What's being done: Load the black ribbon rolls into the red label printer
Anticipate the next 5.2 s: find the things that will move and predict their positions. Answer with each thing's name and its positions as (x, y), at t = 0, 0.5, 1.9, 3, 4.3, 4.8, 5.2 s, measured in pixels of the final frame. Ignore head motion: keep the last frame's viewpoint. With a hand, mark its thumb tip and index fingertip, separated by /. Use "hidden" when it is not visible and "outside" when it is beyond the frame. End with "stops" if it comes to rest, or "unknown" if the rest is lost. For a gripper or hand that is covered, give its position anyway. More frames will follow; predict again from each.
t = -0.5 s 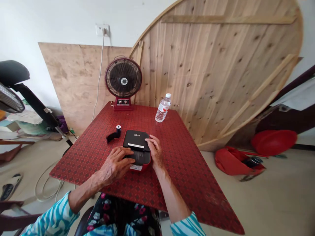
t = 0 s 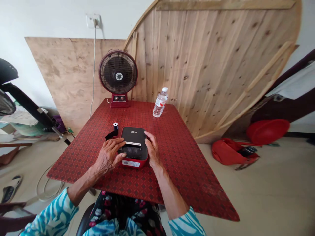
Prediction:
black ribbon roll with white core: hidden hidden (131, 140) (132, 134) hidden (104, 131) (104, 131)
black ribbon roll with white core: (116, 127) (116, 127) (116, 127) hidden hidden (135, 139) (132, 139)
left hand: (124, 154)/(126, 144) (118, 152)/(120, 141) (120, 146)/(120, 137) (129, 135)/(133, 126) unknown

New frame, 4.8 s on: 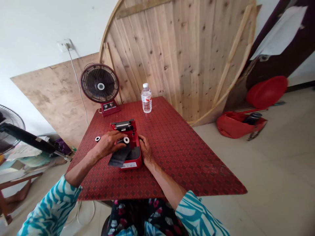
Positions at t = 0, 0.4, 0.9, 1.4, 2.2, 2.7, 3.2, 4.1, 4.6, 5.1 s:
left hand: (125, 144)/(127, 138) (127, 143)/(131, 141) (122, 155)/(124, 149) (125, 162)/(127, 161) (124, 165)/(125, 157) (115, 158)/(119, 150) (116, 153)/(117, 142) (116, 155)/(119, 141) (124, 140)/(132, 139) (127, 145)/(133, 145)

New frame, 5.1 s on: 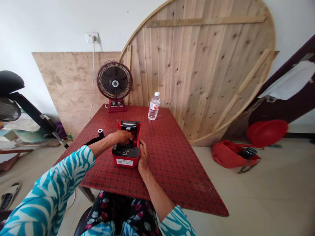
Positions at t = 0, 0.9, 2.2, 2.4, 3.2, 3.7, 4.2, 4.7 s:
black ribbon roll with white core: (101, 133) (101, 133) (98, 131) (116, 136) (127, 142) stops
black ribbon roll with white core: (128, 141) (109, 123) (112, 129) stops
left hand: (127, 142)/(132, 144) (108, 125)/(110, 120) (99, 134)/(101, 130) (115, 140)/(117, 133) (129, 142)/(132, 140) (125, 147)/(126, 148) (124, 157)/(127, 159) (124, 158)/(127, 160)

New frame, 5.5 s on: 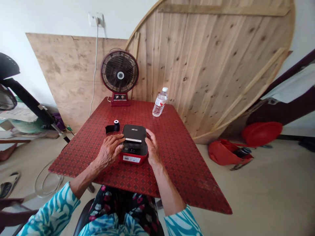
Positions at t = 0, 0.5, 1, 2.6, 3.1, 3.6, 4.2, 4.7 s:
black ribbon roll with white core: hidden hidden hidden (133, 138) (109, 118) (107, 127) hidden hidden
black ribbon roll with white core: (117, 125) (117, 125) (117, 125) (117, 125) (117, 125) (117, 125) (117, 124) (127, 129)
left hand: (122, 145)/(126, 140) (122, 141)/(123, 133) (122, 143)/(123, 133) (134, 142)/(138, 142) (109, 122)/(113, 115) (109, 128)/(109, 125) (116, 125)/(118, 123) (126, 133)/(128, 127)

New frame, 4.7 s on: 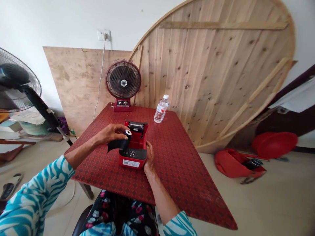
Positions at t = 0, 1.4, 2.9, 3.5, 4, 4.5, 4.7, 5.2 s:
black ribbon roll with white core: (127, 134) (134, 144) (133, 141) stops
left hand: (127, 138)/(129, 132) (135, 150)/(138, 145) (132, 165)/(136, 160) (126, 155)/(126, 144) (122, 152)/(125, 145) (122, 147)/(124, 138) stops

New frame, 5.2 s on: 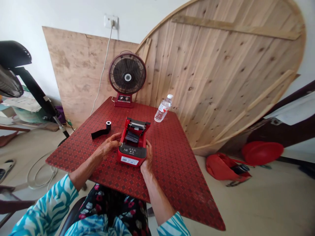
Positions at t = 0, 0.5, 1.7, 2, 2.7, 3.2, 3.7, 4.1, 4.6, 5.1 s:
black ribbon roll with white core: (108, 125) (108, 125) (108, 125) (108, 125) (109, 125) (109, 126) (125, 129) (131, 137) stops
black ribbon roll with white core: (132, 137) (132, 137) (133, 137) (127, 122) (118, 121) (117, 122) (117, 122) (117, 122) (117, 122) hidden
left hand: (121, 144)/(123, 134) (131, 136)/(134, 133) (133, 140)/(137, 140) (123, 125)/(129, 120) (118, 123)/(120, 120) (109, 129)/(111, 125) (123, 133)/(127, 127) (132, 140)/(135, 135) (135, 137)/(136, 136) (127, 122)/(130, 120)

